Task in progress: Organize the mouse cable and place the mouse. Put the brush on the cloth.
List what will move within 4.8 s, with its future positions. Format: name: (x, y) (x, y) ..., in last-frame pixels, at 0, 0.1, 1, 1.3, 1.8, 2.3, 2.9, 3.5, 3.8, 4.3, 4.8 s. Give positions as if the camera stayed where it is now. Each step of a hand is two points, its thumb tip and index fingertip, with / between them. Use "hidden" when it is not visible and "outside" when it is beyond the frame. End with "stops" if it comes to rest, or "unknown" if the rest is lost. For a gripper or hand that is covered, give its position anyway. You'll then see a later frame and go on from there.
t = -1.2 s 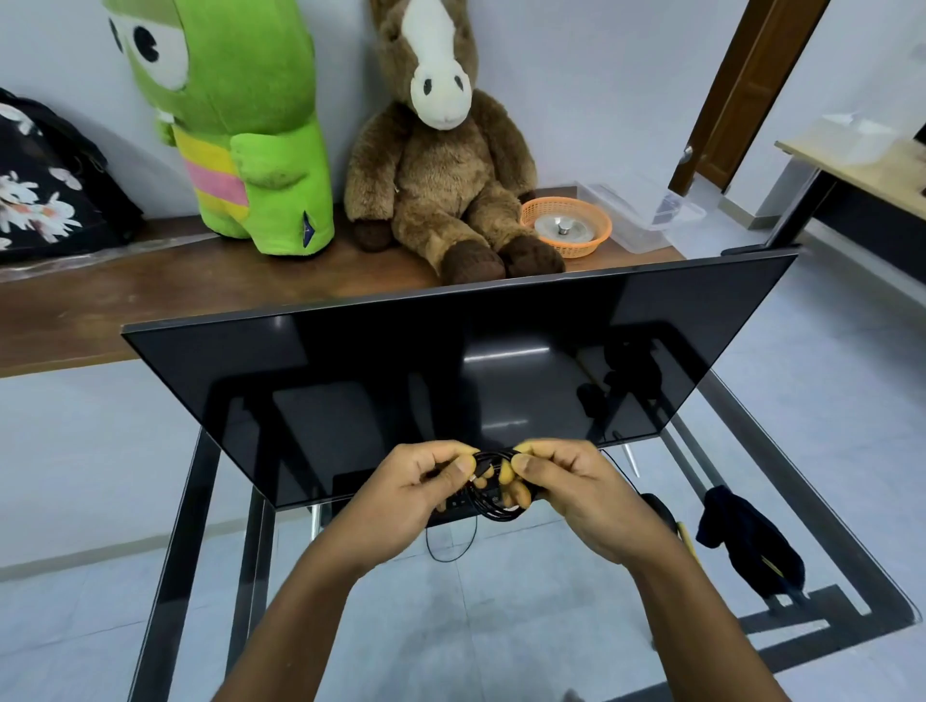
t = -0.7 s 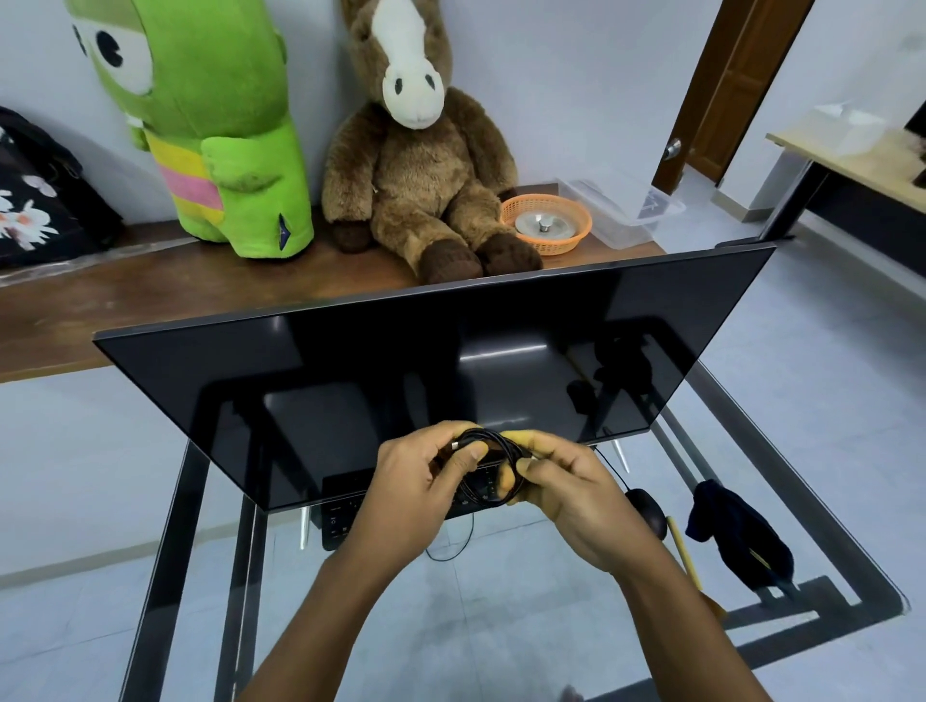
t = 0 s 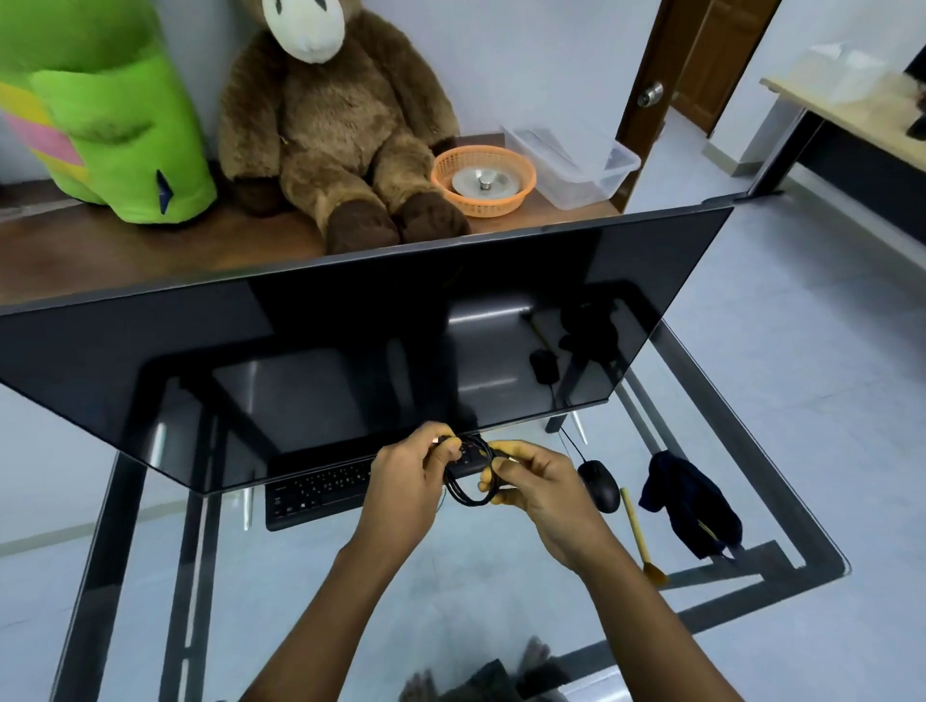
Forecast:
coiled black mouse cable: (472, 470) (489, 483) (515, 434) stops
black computer mouse: (599, 485) (599, 485) (572, 446) (556, 429) stops
dark navy cloth: (693, 504) (693, 504) (693, 504) (693, 504) (686, 492) (691, 507) (688, 504) (750, 483) (768, 416) (702, 493) (697, 503)
left hand: (449, 441)/(455, 444) (470, 461)/(475, 469) (505, 439)/(514, 445) (505, 435)/(514, 442) (595, 475)/(577, 452) (672, 490)/(683, 454) (675, 486)/(696, 468) (756, 430)/(741, 429) (754, 395)/(751, 382) (700, 534)/(695, 520) (663, 463)/(670, 449)
right hand: (497, 463)/(479, 453) (515, 474)/(504, 464) (580, 463)/(581, 442) (563, 439)/(566, 422) (657, 509)/(678, 476) (743, 510)/(735, 520) (714, 510)/(715, 504) (817, 457)/(809, 454) (844, 420)/(839, 412) (768, 566)/(746, 549) (722, 466)/(718, 459)

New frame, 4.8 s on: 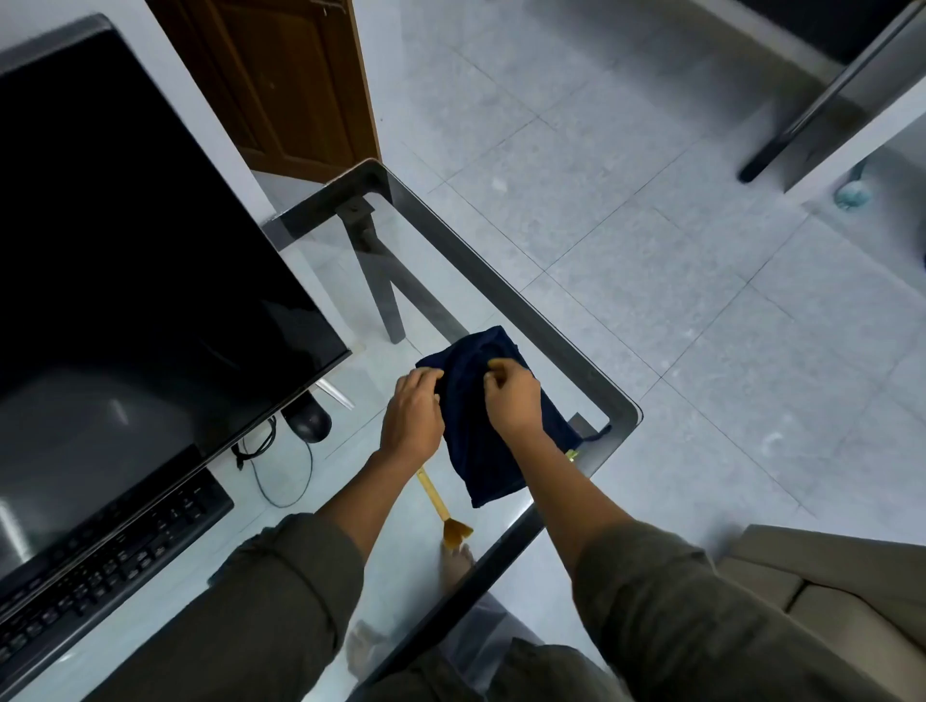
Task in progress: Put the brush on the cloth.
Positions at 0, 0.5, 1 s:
left hand: (433, 400)/(439, 377) (413, 406)/(433, 374) (407, 397)/(433, 372)
right hand: (493, 376)/(492, 364) (509, 383)/(513, 388) (439, 471)/(447, 467)

